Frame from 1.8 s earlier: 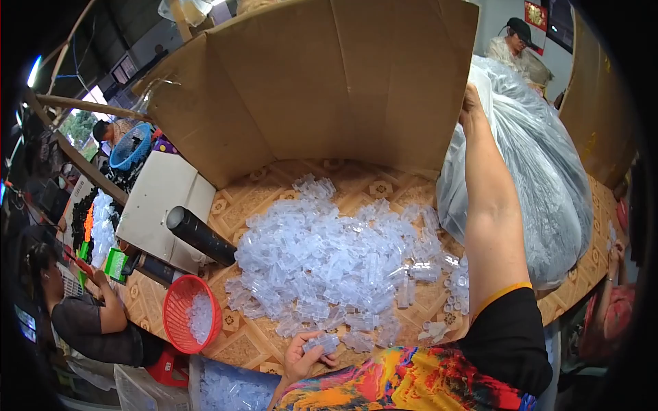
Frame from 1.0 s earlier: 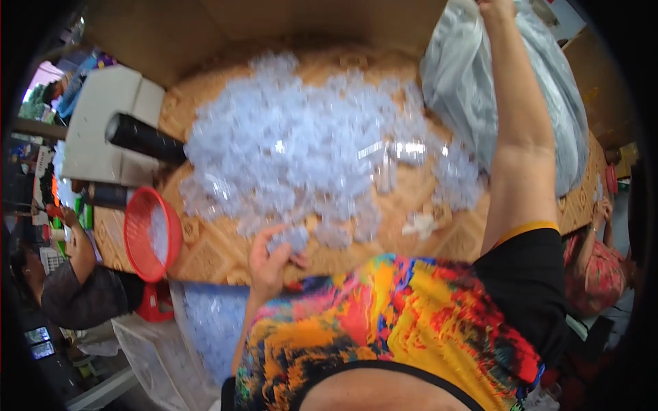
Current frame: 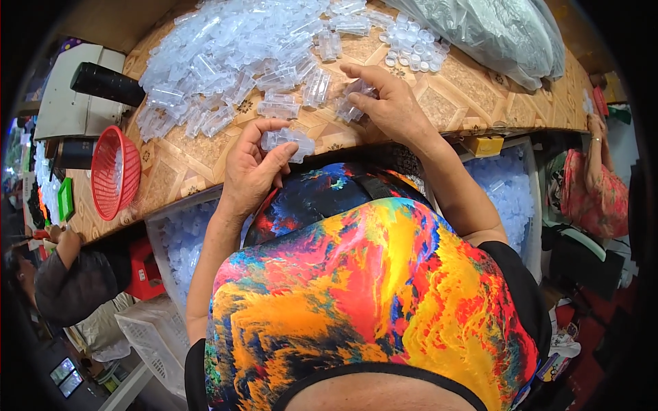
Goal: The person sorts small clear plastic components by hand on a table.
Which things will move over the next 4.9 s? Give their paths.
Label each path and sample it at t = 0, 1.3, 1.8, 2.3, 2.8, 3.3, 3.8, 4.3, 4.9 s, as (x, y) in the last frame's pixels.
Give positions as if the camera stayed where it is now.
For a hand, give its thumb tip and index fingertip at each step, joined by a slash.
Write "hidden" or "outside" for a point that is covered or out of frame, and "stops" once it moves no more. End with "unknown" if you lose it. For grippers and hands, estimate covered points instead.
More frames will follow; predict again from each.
assembled clear plastic housing: (288, 144) (306, 129) (292, 140) (278, 150) stops
clear plastic shell: (279, 106) (279, 106) (287, 98) (303, 82) (302, 87) (293, 94) (271, 100) (281, 91) (266, 87)
clear plastic half shell: hidden hidden hidden hidden hidden hidden (329, 84) (286, 88) (318, 80)
left hand: (292, 146)/(286, 125) (305, 157)/(293, 109) (294, 117)/(289, 87) (290, 80)/(283, 64) (291, 115)/(278, 80) (300, 132)/(293, 95) (288, 126)/(259, 88) (296, 126)/(257, 63) (283, 110)/(247, 63)
right hand: (354, 95)/(343, 70) (298, 128)/(286, 98) (303, 89)/(294, 62) (307, 75)/(291, 57) (316, 83)/(295, 51) (308, 96)/(289, 41) (326, 100)/(326, 59) (298, 124)/(293, 50) (349, 66)/(346, 26)

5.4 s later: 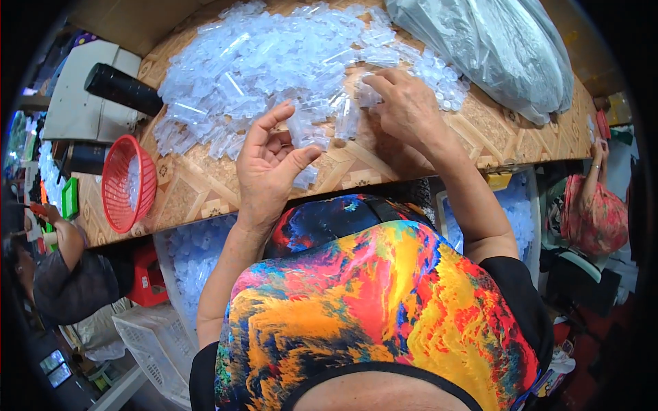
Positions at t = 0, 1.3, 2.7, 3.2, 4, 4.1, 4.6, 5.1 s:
clear plastic shell: (303, 127) (300, 127) (267, 116) (302, 115) (302, 124) (304, 124) (321, 118) (316, 125)
clear plastic half shell: (368, 92) (307, 126) hidden hidden hidden hidden hidden hidden
clear plastic half shell: hidden hidden (382, 52) (381, 51) (368, 100) (367, 99) (326, 117) (320, 124)
left hand: (317, 151)/(293, 108) (313, 160)/(288, 108) (218, 125)/(264, 94) (307, 148)/(286, 91) (313, 153)/(294, 101) (315, 155)/(295, 102) (332, 152)/(309, 92) (327, 158)/(301, 99)
right hand: (382, 107)/(371, 85) (316, 162)/(306, 101) (342, 102)/(330, 75) (398, 61)/(389, 40) (372, 111)/(367, 82) (371, 111)/(366, 82) (336, 147)/(333, 82) (333, 157)/(324, 93)

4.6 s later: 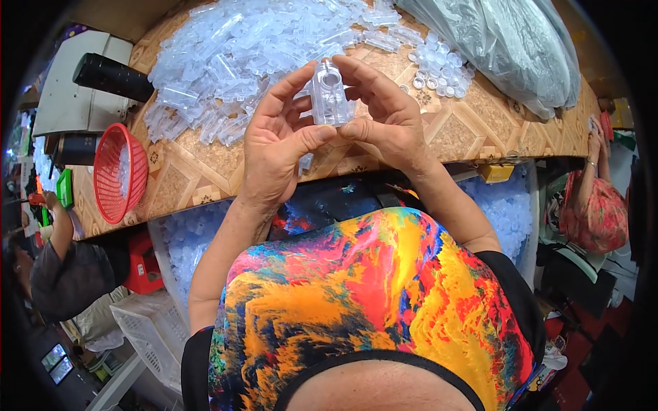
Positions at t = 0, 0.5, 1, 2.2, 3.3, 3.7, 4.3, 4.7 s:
clear plastic shell: (326, 96) (320, 102) (303, 107) (318, 107) (322, 107) (318, 107) (309, 109) (334, 111)
clear plastic half shell: (333, 94) (326, 101) (307, 108) (320, 106) (325, 108) (319, 108) (311, 109) (344, 109)
left hand: (337, 131)/(314, 68) (331, 137)/(305, 75) (311, 140)/(286, 81) (322, 141)/(305, 84) (325, 141)/(312, 98) (324, 142)/(314, 109) (308, 125)/(294, 92) (336, 124)/(327, 93)
right hand: (341, 126)/(339, 59) (337, 136)/(330, 70) (327, 143)/(318, 75) (335, 142)/(323, 78) (333, 143)/(329, 80) (330, 140)/(323, 87) (339, 122)/(330, 77) (355, 121)/(355, 99)

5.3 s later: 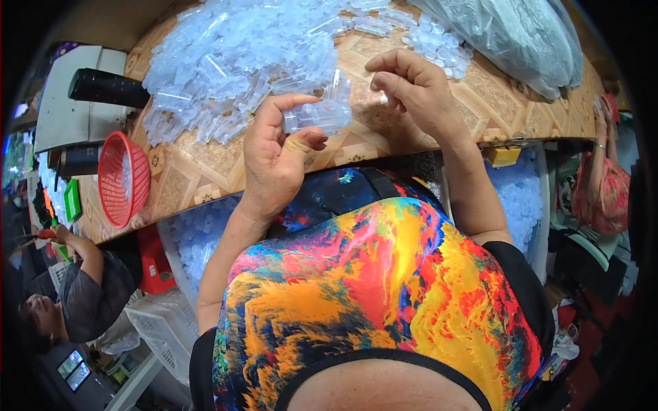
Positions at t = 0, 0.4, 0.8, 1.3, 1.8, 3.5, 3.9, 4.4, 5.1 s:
assembled clear plastic housing: hidden hidden hidden hidden (276, 157) (312, 132) (297, 132) (311, 137) (316, 145)
clear plastic shell: (317, 116) (309, 129) (302, 132) (297, 138) (210, 182) (290, 180) (286, 185) (296, 192) (302, 198)
clear plastic half shell: (318, 116) (310, 129) (303, 132) (298, 138) (211, 181) (291, 181) (287, 186) (297, 193) (303, 199)
small round plastic cap: (377, 80) (326, 113) (322, 121) hidden hidden hidden hidden hidden hidden
small round plastic cap: hidden hidden hidden hidden (396, 80) (399, 82) (380, 96) (337, 130) (347, 145)
left hand: (315, 128)/(310, 101) (308, 143)/(305, 115) (307, 143)/(303, 117) (300, 148)/(301, 123) (179, 181)/(196, 160) (314, 148)/(305, 115) (297, 144)/(294, 116) (312, 145)/(310, 118) (319, 150)/(322, 123)
right hand: (376, 73)/(369, 72) (324, 118)/(320, 114) (315, 121)/(304, 98) (307, 126)/(293, 126) (290, 170)/(270, 147) (402, 81)/(399, 70) (334, 122)/(318, 116) (336, 133)/(329, 126) (347, 145)/(341, 125)

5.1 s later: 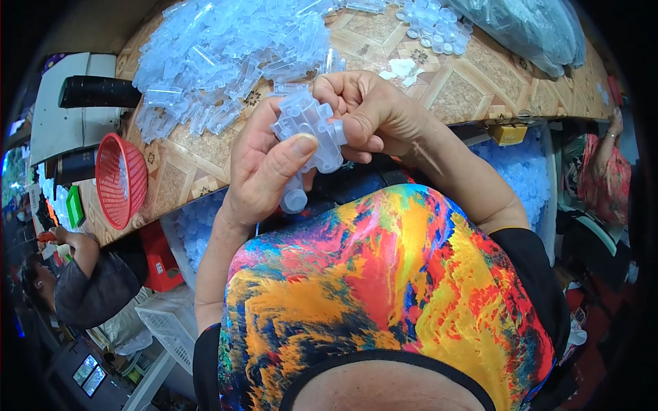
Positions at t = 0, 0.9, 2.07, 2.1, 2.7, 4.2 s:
assembled clear plastic housing: (309, 130) (283, 119) hidden hidden hidden hidden
clear plastic shell: (293, 193) (275, 181) hidden hidden hidden hidden
clear plastic half shell: (294, 194) (277, 182) hidden hidden hidden hidden
clear plastic half shell: hidden hidden (200, 146) (201, 151) (197, 169) (219, 169)
left hand: (308, 137)/(311, 106) (254, 123)/(280, 97) (183, 167)/(174, 154) (185, 169)/(175, 154) (189, 194)/(187, 169) (226, 185)/(206, 148)
right hand: (340, 130)/(334, 107) (285, 126)/(281, 102) (237, 162)/(221, 154) (243, 165)/(225, 159) (245, 172)/(227, 165) (249, 160)/(230, 145)

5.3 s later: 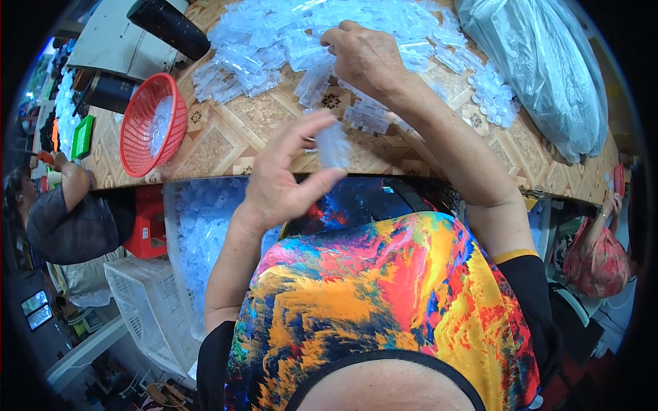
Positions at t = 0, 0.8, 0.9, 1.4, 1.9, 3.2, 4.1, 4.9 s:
clear plastic half shell: (332, 146) (390, 133) (387, 130) (406, 132) (408, 114) (343, 75) (441, 26) outside
clear plastic half shell: hidden (430, 96) (442, 92) (456, 107) (443, 106) hidden hidden hidden
clear plastic half shell: hidden (462, 60) (462, 60) (462, 60) (462, 60) (449, 55) (467, 41) (427, 11)
left hand: (336, 172)/(328, 121) (391, 150)/(401, 115) (389, 147)/(396, 113) (405, 155)/(418, 120) (412, 144)/(408, 95) (356, 89)/(335, 57) (442, 48)/(431, 5) outside
right hand: (339, 54)/(333, 44) (433, 108)/(432, 85) (445, 110)/(443, 88) (462, 132)/(454, 114) (444, 130)/(446, 85) (460, 76)/(458, 66) (469, 57)/(481, 23) (448, 24)/(446, 6)

